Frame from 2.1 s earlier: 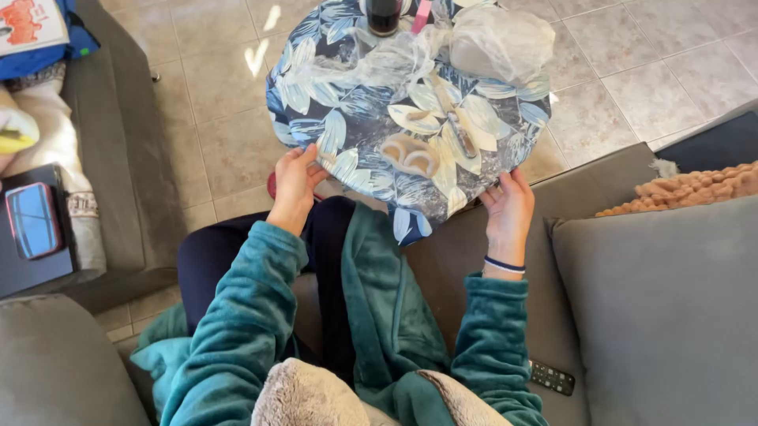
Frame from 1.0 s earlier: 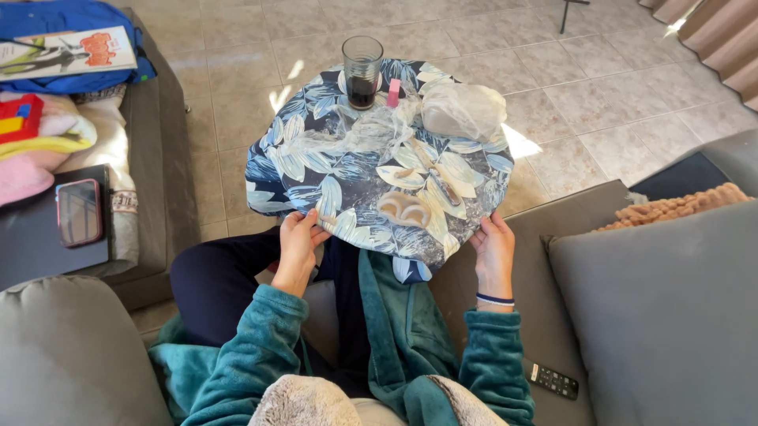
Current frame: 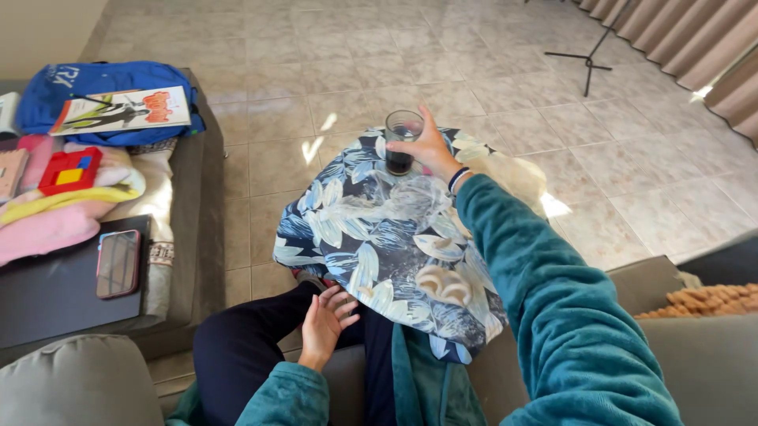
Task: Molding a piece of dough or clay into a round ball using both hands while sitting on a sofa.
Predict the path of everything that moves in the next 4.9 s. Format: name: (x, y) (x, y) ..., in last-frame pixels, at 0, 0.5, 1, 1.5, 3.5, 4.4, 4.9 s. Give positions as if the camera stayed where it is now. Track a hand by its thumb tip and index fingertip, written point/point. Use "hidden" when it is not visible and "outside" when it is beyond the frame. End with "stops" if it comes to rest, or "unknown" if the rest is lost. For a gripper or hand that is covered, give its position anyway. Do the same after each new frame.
drinking glass with dark drink: (402, 142) (419, 141) hidden outside outside (444, 189) (403, 133)
left hand: (314, 295)/(338, 287) (329, 308)/(329, 297) (394, 347)/(394, 324) (453, 318)/(445, 278) (438, 315)/(433, 262) (441, 310)/(427, 262) (436, 306)/(425, 254)
right hand: (387, 149)/(421, 103) (403, 141)/(431, 109) outside/(571, 363) outside outside (436, 215)/(448, 141) (388, 137)/(411, 112)

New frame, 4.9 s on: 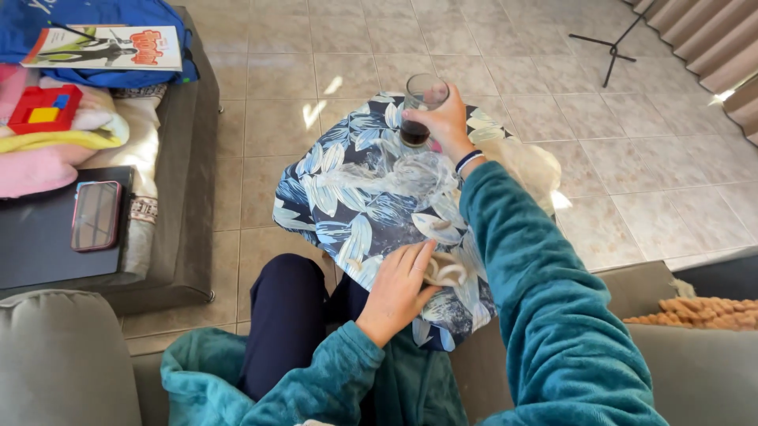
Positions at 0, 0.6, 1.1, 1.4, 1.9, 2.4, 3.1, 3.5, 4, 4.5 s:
drinking glass with dark drink: (422, 110) (429, 155) stops
small curved clay strip: (452, 272) (452, 272) (452, 272) (461, 291) (463, 277) (466, 269) hidden hidden hidden hidden
left hand: (436, 292)/(433, 239) (396, 292)/(389, 236) (426, 302)/(429, 248) (436, 307)/(444, 257) (440, 290)/(441, 271) (438, 271)/(438, 261) (438, 300)/(447, 268) (436, 270)/(444, 242) (440, 275)/(443, 252) (421, 265)/(421, 245)
right hand: (405, 112)/(433, 88) (492, 166)/(507, 129) (449, 306)/(478, 260) (447, 307)/(467, 268) (450, 291)/(462, 273) (456, 280)/(461, 265) (464, 291)/(466, 266) (475, 273)/(471, 259) (480, 273)/(478, 255) (481, 263)/(479, 247)

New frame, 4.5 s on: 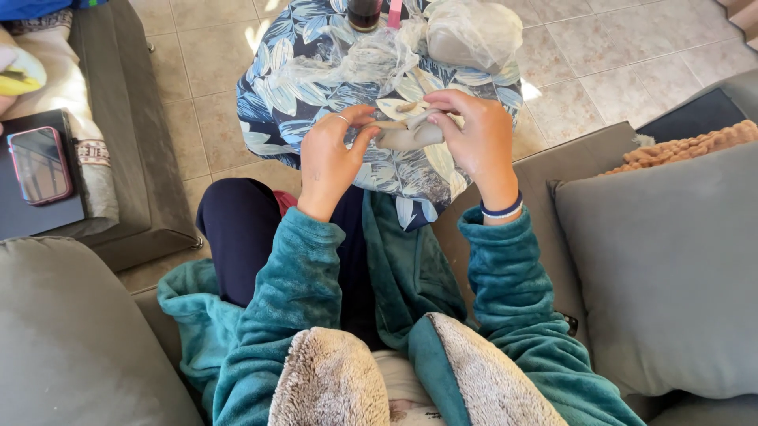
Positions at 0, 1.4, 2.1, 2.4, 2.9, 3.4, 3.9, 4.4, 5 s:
lump of beige clay: (409, 133) (398, 126) (384, 128) (384, 132) (401, 138) (404, 143) (416, 132) (482, 122) (410, 118)
left hand: (375, 129)/(371, 107) (398, 151)/(385, 111) (387, 148)/(372, 116) (387, 149)/(376, 131) (396, 155)/(392, 137) (396, 162)/(398, 140) (407, 169)/(401, 140) (407, 177)/(417, 152) (425, 125)/(395, 63)
right hand: (433, 116)/(428, 97) (420, 105)/(421, 99) (400, 132)/(400, 103) (386, 138)/(385, 124) (422, 118)/(408, 117) (442, 112)/(407, 115) (429, 154)/(436, 101) (520, 112)/(480, 72) (454, 126)/(410, 85)

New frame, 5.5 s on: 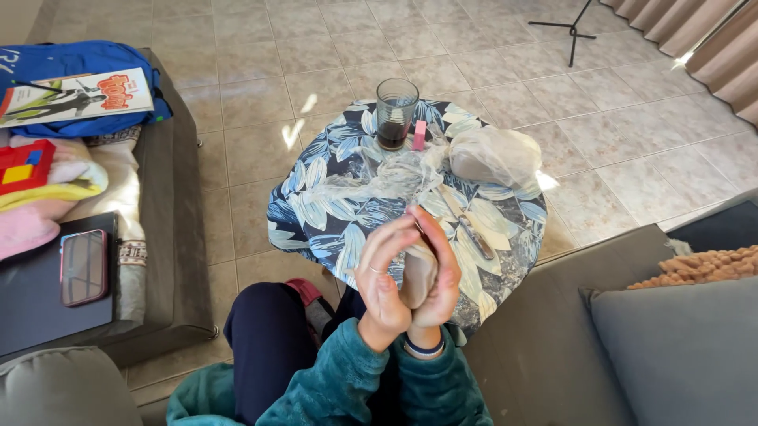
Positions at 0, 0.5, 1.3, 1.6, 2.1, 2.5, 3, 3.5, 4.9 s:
lump of beige clay: (417, 272) (428, 279) (417, 287) (402, 260) (376, 286) (343, 287) (370, 280) (413, 274) (378, 272)
left hand: (383, 272)/(408, 229) (407, 285)/(421, 257) (378, 296)/(376, 253) (413, 285)/(414, 236) (390, 285)/(381, 250) (313, 269)/(324, 235) (282, 295)/(242, 237) (331, 275)/(315, 207) (390, 262)/(387, 251)
right hand: (454, 267)/(423, 216) (464, 273)/(427, 243) (456, 255)/(418, 273) (443, 236)/(414, 222) (431, 255)/(406, 198) (389, 263)/(364, 212) (409, 254)/(355, 255) (475, 248)/(418, 235) (427, 260)/(449, 218)

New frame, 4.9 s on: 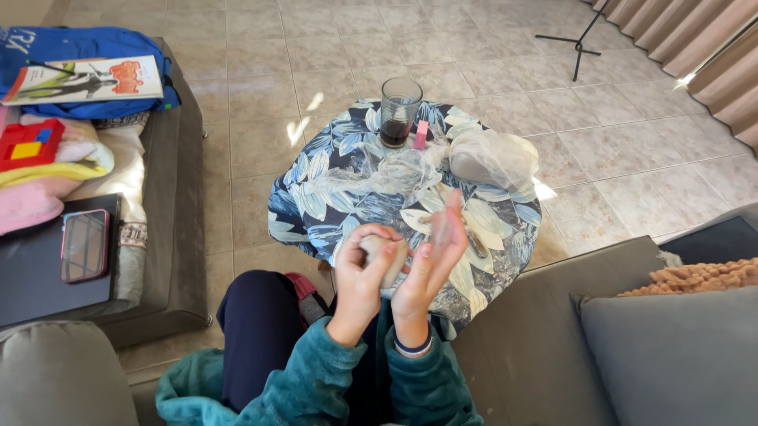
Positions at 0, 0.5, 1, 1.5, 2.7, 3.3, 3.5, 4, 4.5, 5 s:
lump of beige clay: (381, 257) (380, 248) (406, 248) (414, 254) (362, 243) (331, 246) (375, 251) (399, 256) (396, 263) (347, 268)
left hand: (394, 247)/(391, 237) (367, 241)/(360, 200) (316, 274)/(330, 220) (319, 268)/(350, 225) (386, 278)/(371, 201) (322, 245)/(332, 212) (382, 265)/(377, 208) (408, 262)/(352, 209) (377, 243)/(366, 205) (323, 232)/(348, 250)
right hand: (431, 243)/(453, 206) (412, 237)/(390, 199) (433, 225)/(413, 208) (430, 233)/(418, 225) (462, 324)/(441, 213) (443, 252)/(411, 203) (431, 236)/(392, 195) (430, 226)/(400, 233) (415, 231)/(403, 250) (370, 242)/(392, 191)

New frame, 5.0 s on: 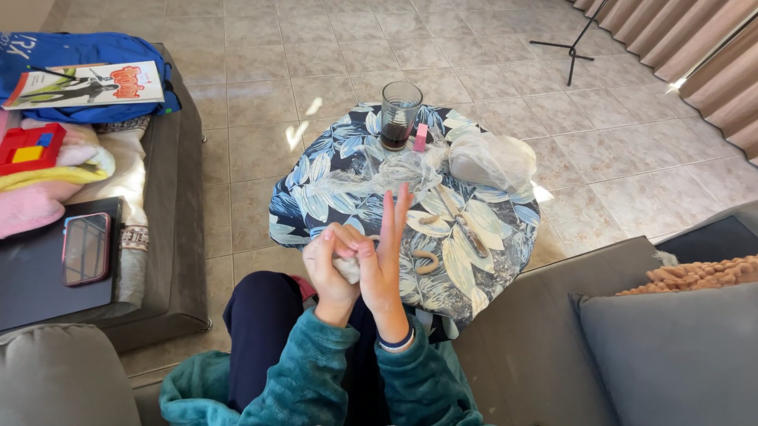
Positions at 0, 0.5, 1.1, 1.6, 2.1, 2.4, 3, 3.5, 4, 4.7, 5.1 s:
lump of beige clay: (347, 267) (345, 247) (421, 258) (416, 267) (415, 276) (408, 279) (414, 243) (380, 252) (372, 264) (276, 230) (273, 230)
small curved clay strip: (426, 262) (426, 262) (426, 262) (426, 262) (426, 262) (426, 262) (426, 262) (426, 262) (418, 248) (410, 235) hidden
left hand: (323, 232)/(349, 250) (357, 245)/(335, 194) (320, 237)/(326, 191) (424, 264)/(428, 234) (420, 272)/(431, 262) (424, 275)/(422, 273) (362, 260)/(398, 220) (332, 221)/(367, 180) (357, 233)/(375, 254) (244, 199)/(279, 214) (240, 199)/(275, 214)
right hand: (370, 241)/(392, 190) (373, 226)/(328, 218) (442, 225)/(429, 242) (453, 226)/(429, 193) (455, 228)/(424, 211) (463, 233)/(419, 214) (443, 214)/(418, 216) (404, 245)/(418, 198) (417, 233)/(424, 187) (414, 230)/(420, 226) (366, 233)/(365, 212)

